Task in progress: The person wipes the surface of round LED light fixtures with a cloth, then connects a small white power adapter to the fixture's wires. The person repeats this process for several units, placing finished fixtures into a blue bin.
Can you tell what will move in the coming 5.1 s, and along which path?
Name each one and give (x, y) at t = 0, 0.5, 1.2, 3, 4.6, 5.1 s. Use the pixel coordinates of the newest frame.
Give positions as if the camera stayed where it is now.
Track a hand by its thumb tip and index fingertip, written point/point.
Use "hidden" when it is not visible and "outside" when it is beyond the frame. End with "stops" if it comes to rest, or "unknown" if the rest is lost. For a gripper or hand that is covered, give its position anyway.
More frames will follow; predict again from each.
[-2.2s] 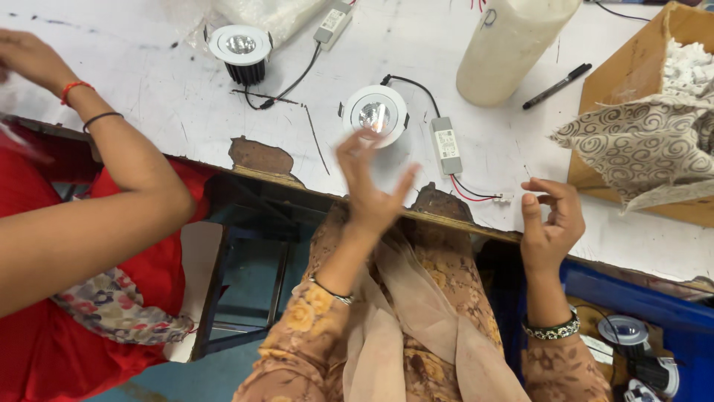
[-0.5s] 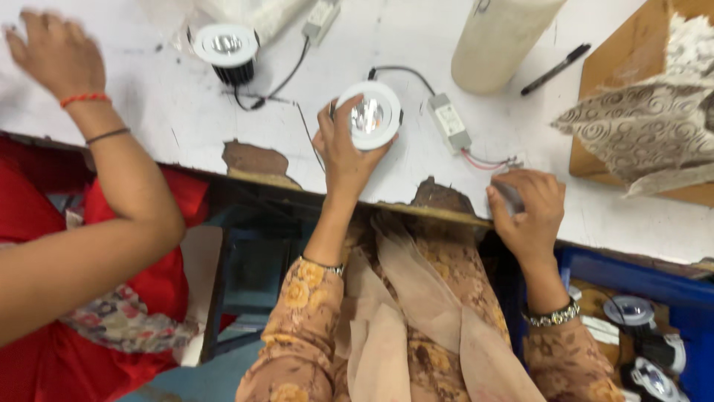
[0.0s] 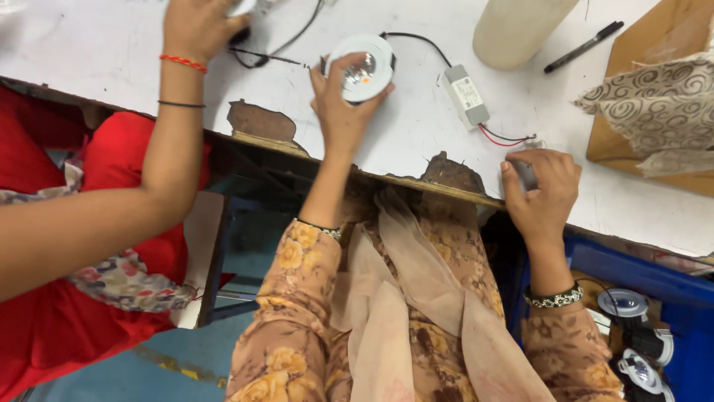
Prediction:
round white LED light fixture: (360, 68) (222, 45) (203, 37) (201, 63) stops
grey power adapter with wires: (465, 96) (395, 73) (376, 70) stops
left hand: (390, 94)/(360, 64) (258, 50)/(216, 34) (268, 61)/(190, 37) (497, 181)/(494, 155) (501, 182)/(499, 155) (503, 182)/(505, 157)
right hand: (504, 169)/(511, 167) (500, 172)/(507, 165) (506, 168)/(513, 162) (639, 300)/(645, 308) unknown

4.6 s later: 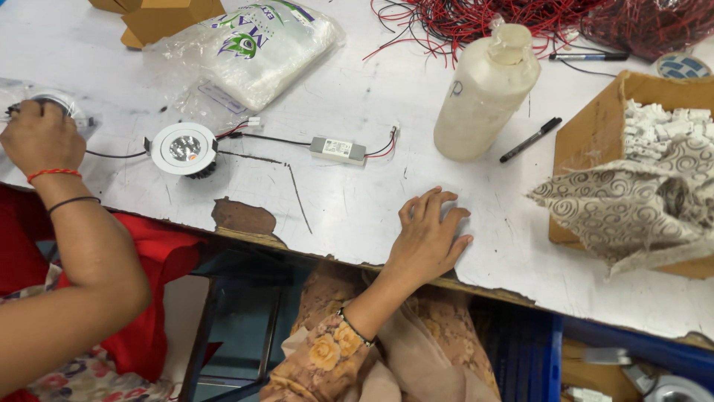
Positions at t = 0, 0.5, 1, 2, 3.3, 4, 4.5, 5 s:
round white LED light fixture: hidden hidden hidden (361, 194) (320, 148) (363, 174) (364, 177) (377, 171)
white power adapter with wires: hidden hidden (634, 362) (362, 359) (499, 255) (501, 203) (515, 213) (515, 213)
swirl-patterned cloth: (636, 207) (636, 207) (636, 207) (636, 207) (636, 207) (636, 207) (636, 207) (540, 215)
left hand: (469, 240)/(464, 215) (471, 239)/(469, 217) (486, 277)/(482, 234) (396, 274)/(372, 233) (351, 187)/(313, 157) (375, 202)/(337, 168) (379, 207)/(341, 173) (380, 204)/(346, 166)

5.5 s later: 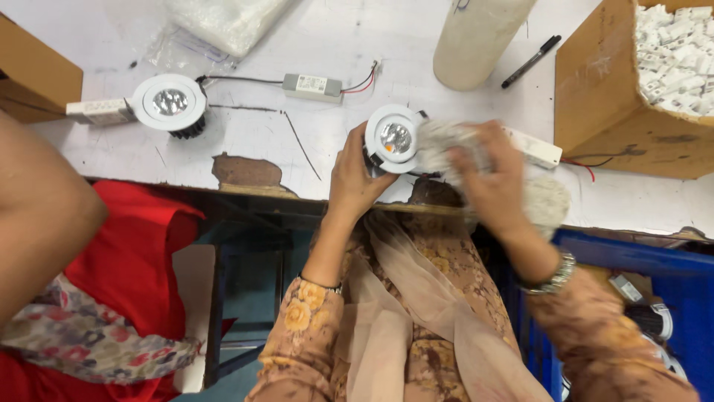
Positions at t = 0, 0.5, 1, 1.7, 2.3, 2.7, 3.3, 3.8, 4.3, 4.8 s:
round white LED light fixture: (396, 138) (392, 140) (398, 152) (400, 151) (402, 155) (398, 150) (384, 153) (394, 150) (391, 148) (391, 146)
swirl-patterned cloth: (474, 162) (489, 187) (492, 193) (471, 194) (444, 207) (452, 214) (404, 180) (408, 175) (544, 171) (456, 201)
left hand: (401, 171)/(370, 122) (402, 175)/(375, 124) (404, 181)/(384, 127) (402, 180)/(382, 129) (405, 181)/(387, 130) (403, 179)/(380, 127) (392, 180)/(375, 148) (396, 178)/(375, 130) stops
right hand: (462, 149)/(466, 131) (409, 168)/(389, 140) (418, 166)/(395, 146) (459, 169)/(449, 166) (418, 160)/(410, 168) (429, 159)/(426, 175) (383, 151)/(369, 134) (405, 189)/(387, 176) (574, 162)/(544, 143) (473, 204)/(463, 193)

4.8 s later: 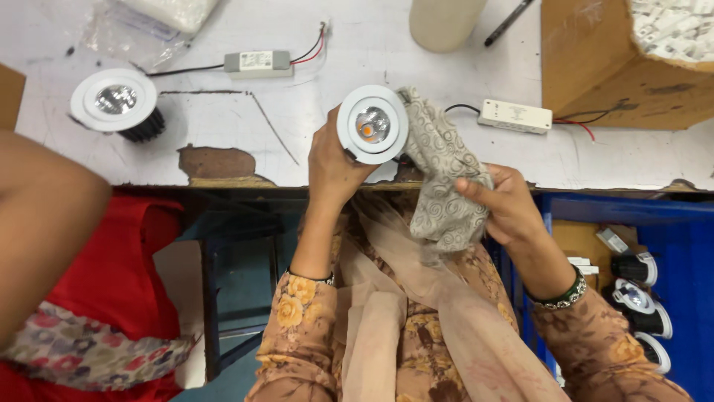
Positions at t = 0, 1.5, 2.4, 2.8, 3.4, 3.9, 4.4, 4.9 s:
round white LED light fixture: (373, 124) (373, 124) (393, 126) (383, 120) (383, 120) (385, 117) (382, 114) (373, 115)
swirl-patterned cloth: (446, 179) (410, 197) (430, 170) outside (501, 6) (487, 1) (513, 37) outside
translucent plastic bottle: (446, 22) (446, 22) (446, 22) (446, 22) outside outside outside outside
right hand: (465, 182)/(453, 169) (383, 134)/(372, 131) (430, 87)/(411, 85) outside outside outside outside outside

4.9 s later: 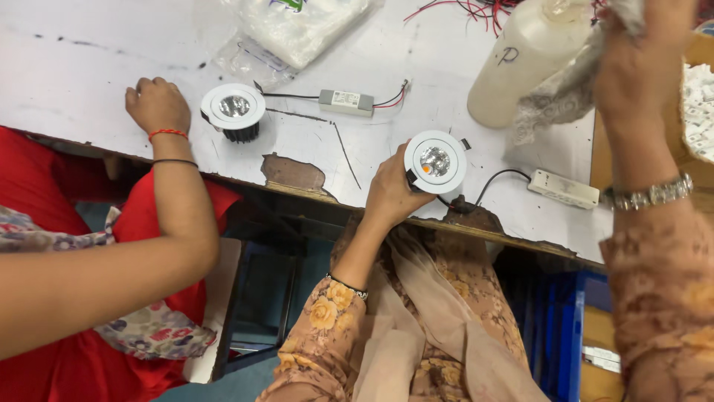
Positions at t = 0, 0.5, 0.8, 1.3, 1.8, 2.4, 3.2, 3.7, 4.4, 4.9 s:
swirl-patterned cloth: (569, 89) (442, 170) (454, 160) (450, 160) (444, 201) (459, 207) (463, 205) (424, 188) (446, 207) (446, 206)
left hand: (436, 191)/(416, 141) (430, 190)/(416, 145) (429, 197)/(413, 151) (424, 179)/(419, 142) (429, 189)/(414, 148) (436, 193)/(415, 145) (436, 196)/(419, 146) (423, 199)/(413, 162) (436, 192)/(415, 150) (432, 192)/(414, 148)
right hand: (611, 28)/outside (425, 208)/(429, 181) (410, 206)/(425, 162) (406, 225)/(433, 195) (458, 225)/(443, 205) (477, 204)/(453, 175) (468, 176)/(459, 158) (428, 181)/(407, 161) (443, 192)/(425, 174) (447, 207)/(432, 187)

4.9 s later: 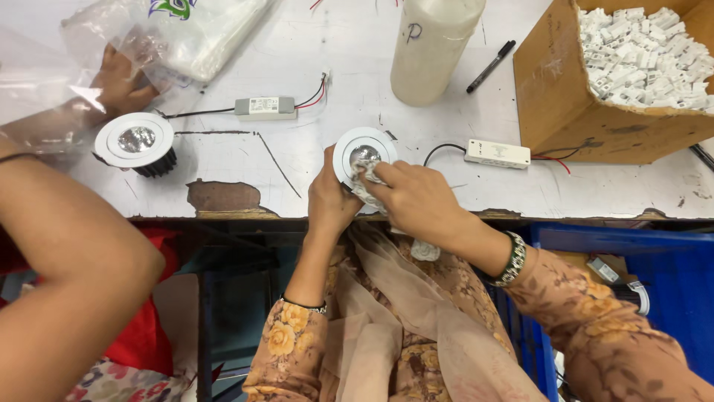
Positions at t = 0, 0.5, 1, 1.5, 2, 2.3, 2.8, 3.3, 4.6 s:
round white LED light fixture: (365, 159) (362, 158) (340, 145) (330, 135) stops
white power adapter with wires: (498, 154) (498, 154) (498, 154) (498, 154) (498, 154) (464, 141) (424, 140) (431, 148) (422, 144)
swirl-patterned cloth: (385, 195) (405, 210) (408, 255) (485, 267) (541, 226) (505, 231) (466, 230) (487, 246) (654, 167)
left hand: (373, 182)/(343, 143) (372, 183)/(338, 143) (360, 167)/(321, 140) (355, 160)/(286, 131) (368, 167)/(297, 139) (378, 174)/(334, 147) (461, 192)/(462, 171) (452, 192)/(448, 189) (438, 177)/(434, 171)
right hand: (387, 196)/(367, 179) (393, 182)/(372, 168) (413, 217)/(400, 214) (506, 216)/(507, 209) (551, 170)/(557, 157) (515, 172)/(510, 168) (469, 181)/(470, 176) (516, 187)/(505, 193) (662, 61)/(661, 56)

